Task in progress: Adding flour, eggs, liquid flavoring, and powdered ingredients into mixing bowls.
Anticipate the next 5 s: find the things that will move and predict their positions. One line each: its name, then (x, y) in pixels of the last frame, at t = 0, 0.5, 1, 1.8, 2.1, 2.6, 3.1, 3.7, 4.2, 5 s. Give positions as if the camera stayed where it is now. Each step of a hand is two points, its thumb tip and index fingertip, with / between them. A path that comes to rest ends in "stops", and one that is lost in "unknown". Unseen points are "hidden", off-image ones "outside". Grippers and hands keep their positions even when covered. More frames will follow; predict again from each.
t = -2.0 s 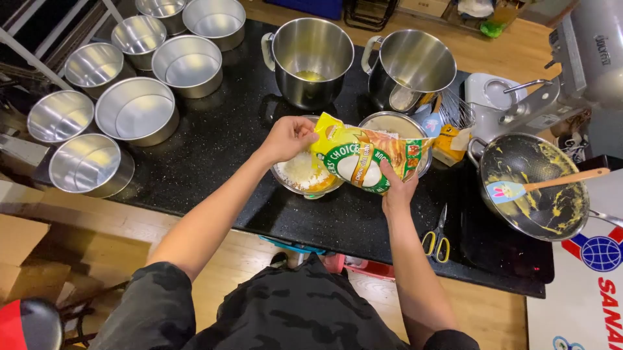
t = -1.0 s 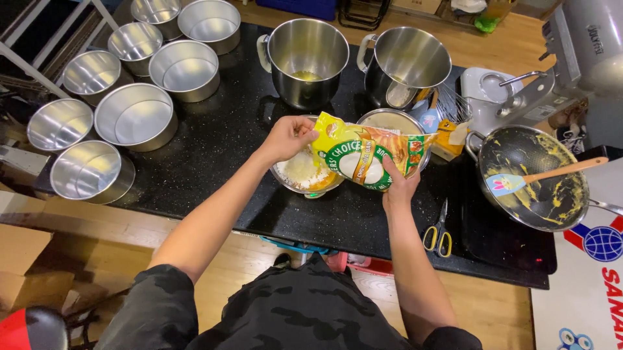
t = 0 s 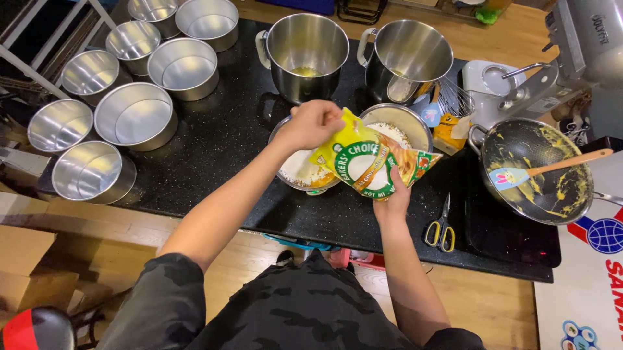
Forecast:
yellow and green flour bag: (368, 160) (364, 175) (360, 177) (371, 204) (373, 204) (386, 204) (384, 202) (391, 195) (387, 197) (394, 202)
left hand: (342, 126)/(343, 122) (387, 125)/(384, 131) (335, 142)/(326, 146) (370, 187)/(361, 191) (371, 186)/(360, 191) (384, 192)/(377, 197) (377, 186)/(376, 189) (374, 177)/(376, 178) (374, 174)/(372, 175) (402, 194)/(398, 187)
right hand: (393, 159)/(398, 152) (387, 186)/(368, 186) (380, 195)/(358, 193) (368, 218)/(343, 216) (363, 224)/(353, 231) (422, 194)/(418, 174) (418, 188)/(416, 186) (431, 182)/(428, 180) (423, 181)/(423, 177) (429, 183)/(423, 178)

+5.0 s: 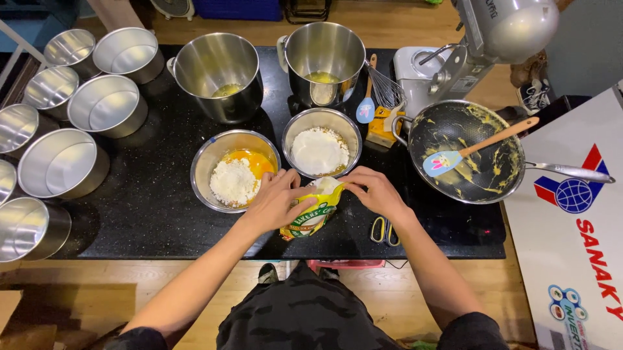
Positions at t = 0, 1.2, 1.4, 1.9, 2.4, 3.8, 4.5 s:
left hand: (314, 202)/(313, 194) (295, 192)/(295, 194) (309, 192)/(304, 189) (321, 182)/(314, 183) (328, 179)/(322, 181) (318, 179)/(313, 180) (339, 178)/(334, 177)

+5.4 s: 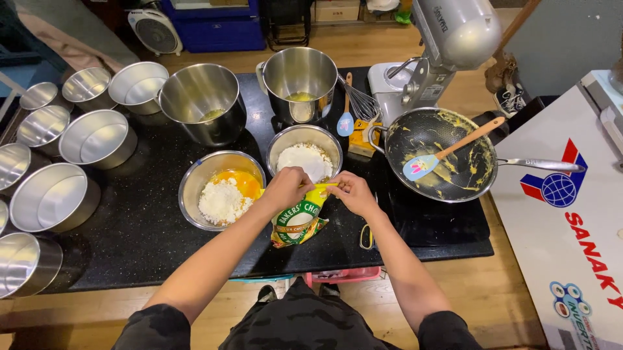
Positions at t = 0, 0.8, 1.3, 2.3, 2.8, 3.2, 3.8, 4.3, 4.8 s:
yellow and green flour bag: (299, 216) (297, 215) (297, 215) (294, 226) (296, 263) (350, 332) (373, 266) (369, 253) (355, 260)
left hand: (311, 187)/(308, 189) (310, 186)/(308, 187) (290, 189)/(288, 190) (273, 210)/(270, 215) (264, 252)/(251, 254) (315, 297)/(318, 290) (295, 295)/(291, 298) (294, 281)/(292, 285) (299, 277)/(301, 285)
right hand: (327, 187)/(327, 183) (317, 185)/(315, 184) (315, 188)/(315, 186) (316, 200)/(324, 203) (328, 265)/(333, 266) (370, 346)/outside (378, 280)/(374, 278) (378, 254)/(377, 253) (346, 267)/(344, 264)

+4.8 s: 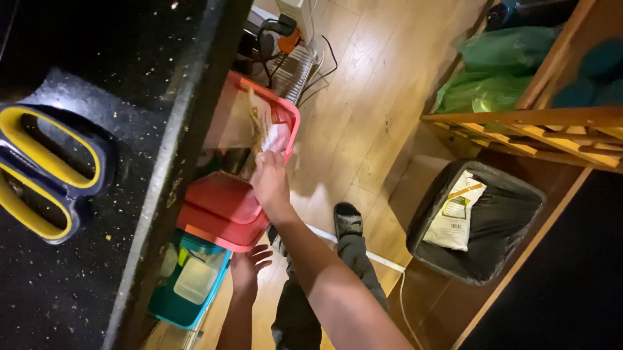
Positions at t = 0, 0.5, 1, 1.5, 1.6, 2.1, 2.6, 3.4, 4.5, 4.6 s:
yellow and green flour bag: (268, 131) (252, 135) (252, 135) hidden hidden hidden hidden hidden hidden hidden
red plastic box lid: (222, 213) (204, 203) (198, 212) (225, 153) (223, 146) (263, 158) stops
yellow-handled scissors: (44, 165) (44, 165) (44, 165) (44, 165) (44, 165) (44, 165) (44, 165) (18, 178) hidden hidden
left hand: (241, 242)/(259, 237) (253, 234)/(267, 225) (254, 248)/(270, 237) (238, 225)/(247, 217) (234, 219)/(243, 221) (280, 237)/(271, 234) outside outside unknown
right hand: (263, 162)/(259, 160) (203, 239)/(211, 238) (201, 248)/(205, 252) (260, 130)/(262, 140) (273, 108)/(276, 115) (297, 191)/(307, 178) (27, 274)/outside (27, 248)/(97, 208) unknown

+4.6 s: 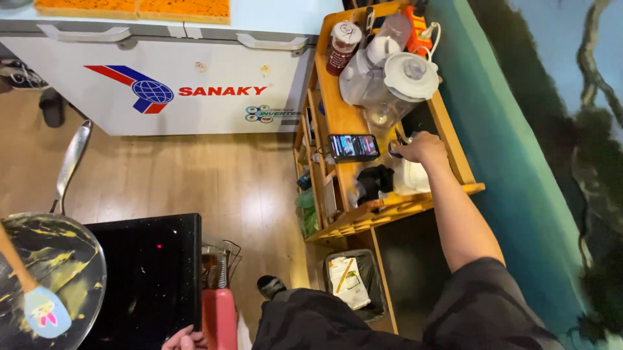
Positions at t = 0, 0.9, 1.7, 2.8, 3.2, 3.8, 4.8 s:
left hand: (186, 330)/(191, 324) outside outside outside outside (231, 305)/(235, 303) (179, 176)/(172, 182)
right hand: (389, 148)/(415, 149) (304, 133)/(305, 133) outside outside outside (243, 261)/(245, 260) (190, 210)/(192, 211)

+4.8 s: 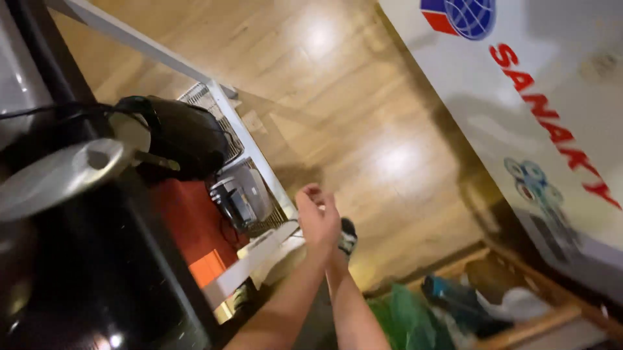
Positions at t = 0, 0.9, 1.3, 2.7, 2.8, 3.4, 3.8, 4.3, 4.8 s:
clear plastic container with grey lid: (253, 192) (272, 149) (340, 130) (337, 187) (335, 188) (304, 157) (276, 146) (271, 169) (256, 164)
black and silver hand mixer: (234, 206) (223, 201) (235, 189) (236, 192) (236, 192) (237, 195) (209, 201) (231, 185) (237, 180)
left hand: (328, 196)/(316, 187) (228, 211)/(221, 222) (241, 206)/(232, 210) (264, 190)/(241, 190) (253, 190)/(238, 191) (240, 210)/(231, 209) (182, 214)/(188, 219) (233, 193)/(208, 193) (288, 177)/(266, 164)
right hand: (308, 203)/(310, 202) (274, 179)/(278, 180) (345, 167)/(351, 172) (337, 210)/(345, 216) (336, 213)/(343, 217) (304, 188)/(311, 191) (275, 178)/(279, 176) (277, 205)/(280, 198) (338, 198)/(342, 202)

